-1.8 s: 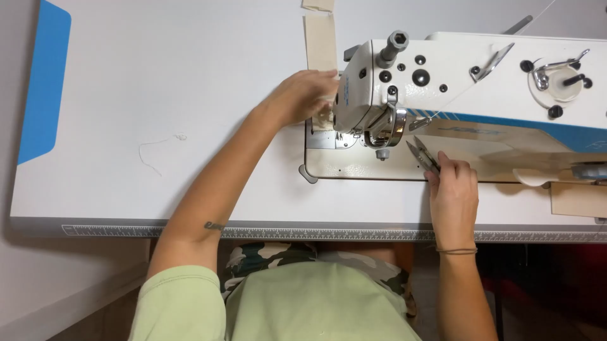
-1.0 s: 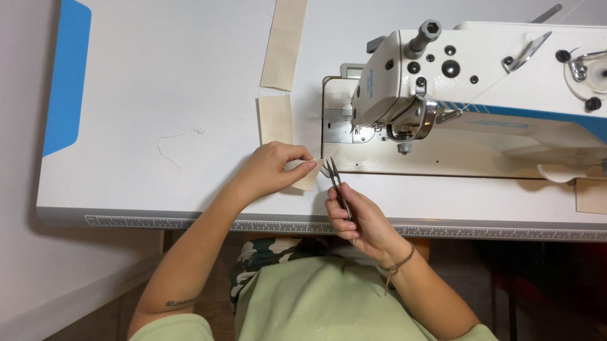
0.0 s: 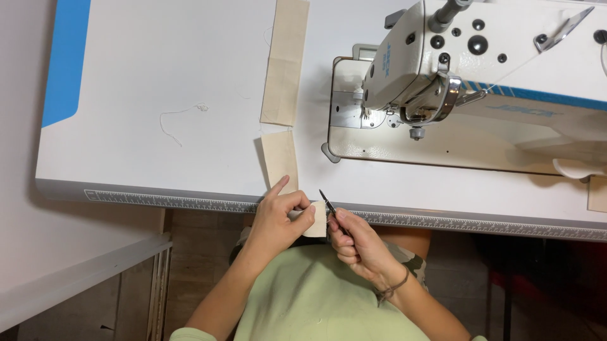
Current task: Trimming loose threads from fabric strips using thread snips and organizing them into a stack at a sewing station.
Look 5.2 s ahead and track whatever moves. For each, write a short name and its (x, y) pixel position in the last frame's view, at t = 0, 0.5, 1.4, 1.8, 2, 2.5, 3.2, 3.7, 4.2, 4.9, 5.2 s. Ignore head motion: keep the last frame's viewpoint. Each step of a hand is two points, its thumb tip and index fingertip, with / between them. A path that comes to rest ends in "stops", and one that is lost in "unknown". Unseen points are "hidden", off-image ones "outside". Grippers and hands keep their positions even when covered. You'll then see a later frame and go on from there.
metal thread snips: (331, 208) (345, 201) (365, 183) (356, 174) (347, 177) (337, 176) (328, 192) (364, 167) (349, 257) (349, 186) (349, 181)
beige fabric strip: (283, 182) (298, 203) (309, 240) (310, 231) (310, 230) (308, 227) (274, 223) (290, 238) (295, 273) (292, 226) (293, 220)
beige fabric strip: (285, 62) (297, 81) (316, 121) (315, 108) (316, 105) (312, 100) (306, 162) (326, 173) (305, 187) (328, 152) (323, 145)
beige fabric strip: hidden (299, 6) (315, 23) (315, 21) (315, 21) (315, 21) (311, 56) (317, 64) (313, 55) stops
left hand: (312, 206)/(299, 217) (334, 268)/(323, 265) (336, 198)/(330, 195) (337, 194)/(332, 171) (333, 199)/(319, 177) (333, 201)/(323, 156) (297, 200)/(294, 175) (312, 245)/(305, 231) (312, 285)/(300, 282) (330, 207)/(322, 200) (328, 201)/(320, 195)
right hand: (336, 212)/(336, 230) (339, 210)/(331, 211) (376, 182)/(362, 198) (365, 168)/(365, 195) (356, 171)/(359, 197) (343, 172)/(352, 193) (309, 204)/(328, 215) (343, 176)/(345, 185) (358, 253)/(368, 279) (359, 178)/(359, 207) (357, 174)/(361, 200)

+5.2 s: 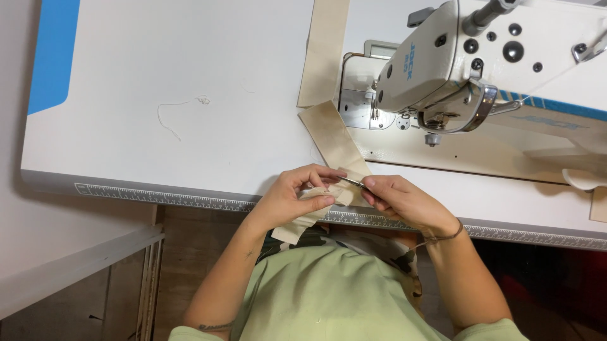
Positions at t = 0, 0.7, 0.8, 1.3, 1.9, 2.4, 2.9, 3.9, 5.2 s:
metal thread snips: (356, 184) (363, 166) (368, 152) (343, 164) (354, 160) (368, 153) (322, 171) (363, 145) (337, 168)
beige fabric strip: (298, 224) (307, 209) (305, 210) (292, 218) (281, 205) (262, 230) (255, 196) (298, 208) (298, 225)
beige fabric strip: (336, 148) (334, 188) (331, 188) (313, 200) hidden hidden hidden hidden hidden
beige fabric strip: (323, 52) (323, 52) (323, 52) (317, 92) (316, 184) (296, 209) (278, 196) hidden hidden
beige fabric strip: hidden hidden hidden outside (323, 50) (318, 92) (313, 162) (327, 190) (326, 202)
beige fabric strip: hidden hidden hidden hidden hidden outside (325, 47) (321, 60) (319, 98)
left hand: (335, 204)/(326, 197) (326, 158)/(315, 145) (323, 155)/(300, 118) (314, 201)/(311, 196) (321, 136)/(314, 125) (319, 157)/(319, 156) (275, 169)/(286, 172) (313, 174)/(304, 167) (325, 222)/(315, 157)
right hand: (365, 177)/(367, 204) (377, 169)/(355, 185) (380, 149)/(364, 173) (350, 159)/(356, 186) (358, 157)/(361, 180) (358, 161)/(361, 155) (331, 181)/(330, 149) (370, 142)/(369, 167) (345, 165)/(354, 187)

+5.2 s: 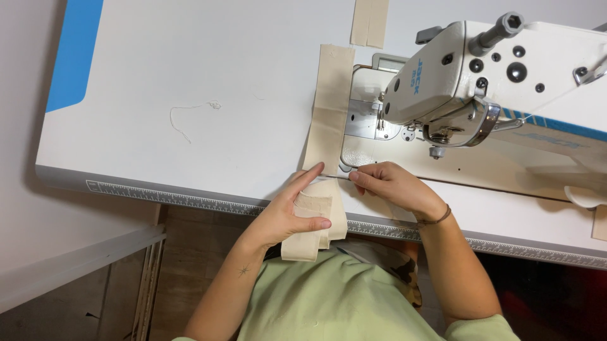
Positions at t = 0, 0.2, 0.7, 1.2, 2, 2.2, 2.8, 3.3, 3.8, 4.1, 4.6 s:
metal thread snips: (343, 177) (345, 177) (349, 181) (348, 165) (335, 225) (375, 203) (356, 176) (342, 175) (369, 173) (340, 178) (343, 210)
beige fabric strip: (303, 232) (302, 234) (301, 240) (294, 249) (288, 213) (289, 209) (285, 231) (284, 234) (281, 238) (277, 254) (287, 253)
beige fabric strip: (333, 210) (332, 209) (329, 210) (320, 228) hidden hidden hidden hidden hidden hidden hidden
beige fabric strip: (329, 109) (328, 109) (327, 111) (326, 133) (320, 189) (323, 186) (310, 215) (310, 209) (309, 210) (306, 237) (314, 239)
beige fabric strip: (370, 23) (370, 23) (370, 23) (362, 34) (358, 59) (352, 61) (345, 108) (345, 108) (345, 108) (334, 137) (343, 141)
beige fabric strip: hidden hidden hidden hidden hidden outside (357, 12) (357, 12) (357, 12) (351, 30) (357, 38)
left hand: (330, 230)/(322, 166) (330, 228)/(322, 166) (327, 235)/(323, 168) (313, 260)/(324, 192) (327, 169)/(320, 157) (325, 165)/(315, 156) (312, 212)/(301, 172) (311, 214)/(303, 176) (311, 216)/(305, 179) (312, 243)/(310, 233) (329, 247)/(314, 232)
right hand: (351, 175)/(359, 197) (355, 175)/(364, 197) (357, 176)/(367, 199) (339, 170)/(341, 173) (343, 241)/(346, 228) (360, 229)/(384, 207) (366, 165)/(363, 197) (346, 169)/(353, 195) (355, 189)/(364, 184) (334, 182)/(332, 172) (352, 205)/(364, 232)

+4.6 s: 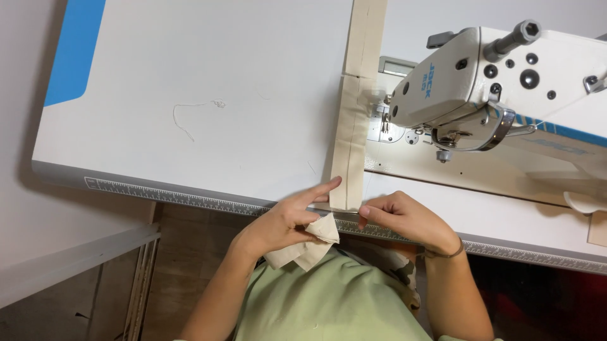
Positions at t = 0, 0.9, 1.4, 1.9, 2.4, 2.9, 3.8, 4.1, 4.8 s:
metal thread snips: (347, 211) (352, 209) (318, 209) (314, 239) (316, 238) (311, 229) (350, 223) (345, 189) (342, 186)
beige fabric strip: (289, 254) (292, 255) (272, 224) (237, 220) (275, 208) (236, 139) (221, 170) stops
beige fabric strip: (319, 241) (319, 249) (304, 255) (302, 197) (305, 189) (259, 115) (271, 126) stops
beige fabric strip: (349, 142) (351, 144) (322, 157) (336, 144) (332, 142) (319, 176) (317, 209) (321, 212) (325, 215)
beige fabric strip: (365, 38) (365, 38) (353, 50) (353, 61) (353, 61) (353, 61) (346, 111) (347, 118) (352, 117)
left hand: (333, 249)/(318, 233) (325, 245)/(328, 239) (291, 220)/(291, 197) (328, 161)/(313, 129) (304, 140)/(289, 146) (238, 36)/(222, 22) (315, 203)/(318, 200) (320, 207)/(322, 206) (328, 205)/(310, 204)
right hand: (356, 207)/(368, 234) (360, 207)/(357, 221) (330, 219)/(320, 197) (342, 240)/(312, 216) (338, 237)/(310, 216) (347, 229)/(313, 209) (356, 233)/(337, 218) (356, 185)/(359, 214) (349, 182)/(358, 205)

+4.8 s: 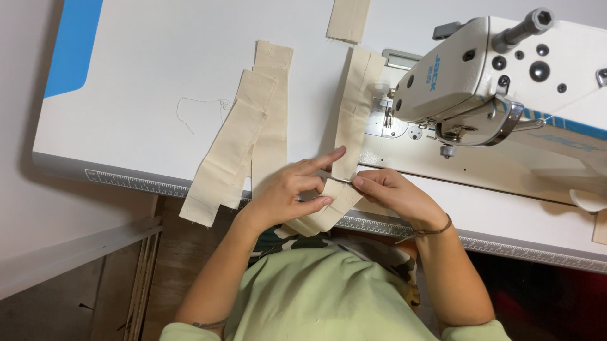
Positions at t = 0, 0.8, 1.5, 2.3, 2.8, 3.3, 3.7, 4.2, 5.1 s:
metal thread snips: (345, 181) (343, 182) (338, 171) (353, 170) (340, 166) (340, 166) (340, 169) (356, 152) (310, 260)
beige fabric strip: (327, 210) (328, 213) (257, 147) (229, 113) stops
beige fabric strip: (357, 110) (356, 114) (344, 122) (325, 198) (320, 203) (318, 206) (321, 206) (318, 211) (242, 189)
beige fabric strip: (348, 21) (348, 21) (348, 21) (329, 91) (325, 93) (329, 92) (331, 94) (328, 93) (307, 201)
beige fabric strip: hidden hidden hidden (346, 4) (349, 3) (349, 3) (349, 3) (349, 3) (334, 69)
left hand: (331, 200)/(313, 199) (331, 207)/(317, 204) (266, 104)/(257, 111) (331, 189)/(319, 184) (328, 194)/(317, 147) (326, 203)/(326, 143) (326, 204)/(328, 145) (325, 206)/(327, 146) (327, 165)/(326, 132)
right hand: (352, 177)/(361, 200) (352, 179)/(358, 201) (346, 178)/(342, 154) (368, 174)/(362, 186) (353, 167)/(356, 188) (352, 168)/(356, 189) (350, 170)/(353, 188) (340, 165)/(348, 154) (310, 254)/(323, 252)

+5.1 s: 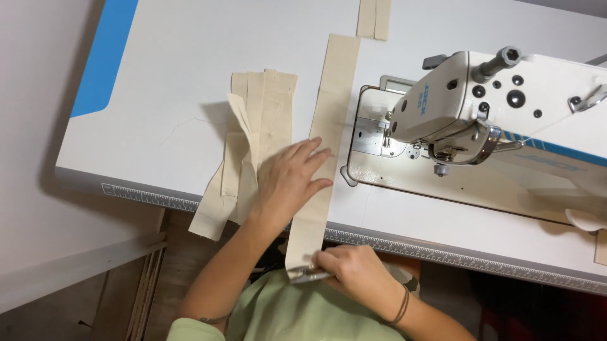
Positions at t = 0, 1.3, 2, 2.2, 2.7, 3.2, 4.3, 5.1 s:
metal thread snips: (311, 275) (351, 184) (327, 200) (323, 246) (349, 178) (337, 169) (338, 159) (346, 234)
beige fabric strip: (309, 216) (318, 211) (277, 151) (268, 131) stops
beige fabric strip: (335, 95) (335, 119) (329, 144) (317, 189) (311, 210) (312, 206) (319, 214) (224, 137)
beige fabric strip: (374, 19) (371, 41) (368, 39) (360, 73) (351, 108) (351, 108) (353, 115) (331, 204)
beige fabric strip: hidden hidden hidden (354, 4) (346, 23) (346, 23) (346, 23) (332, 102)
left hand: (329, 183)/(328, 152) (327, 222)/(328, 182) (294, 105)/(262, 56) (338, 181)/(340, 151) (322, 196)/(324, 185) (324, 197)/(325, 191) (317, 188)/(301, 176) (330, 194)/(330, 157)
right hand: (311, 269)/(324, 267) (361, 183)/(367, 204) (333, 203)/(333, 187) (320, 243)/(322, 233) (359, 176)/(358, 194) (345, 164)/(354, 188) (347, 169)/(347, 148) (344, 241)/(338, 234)

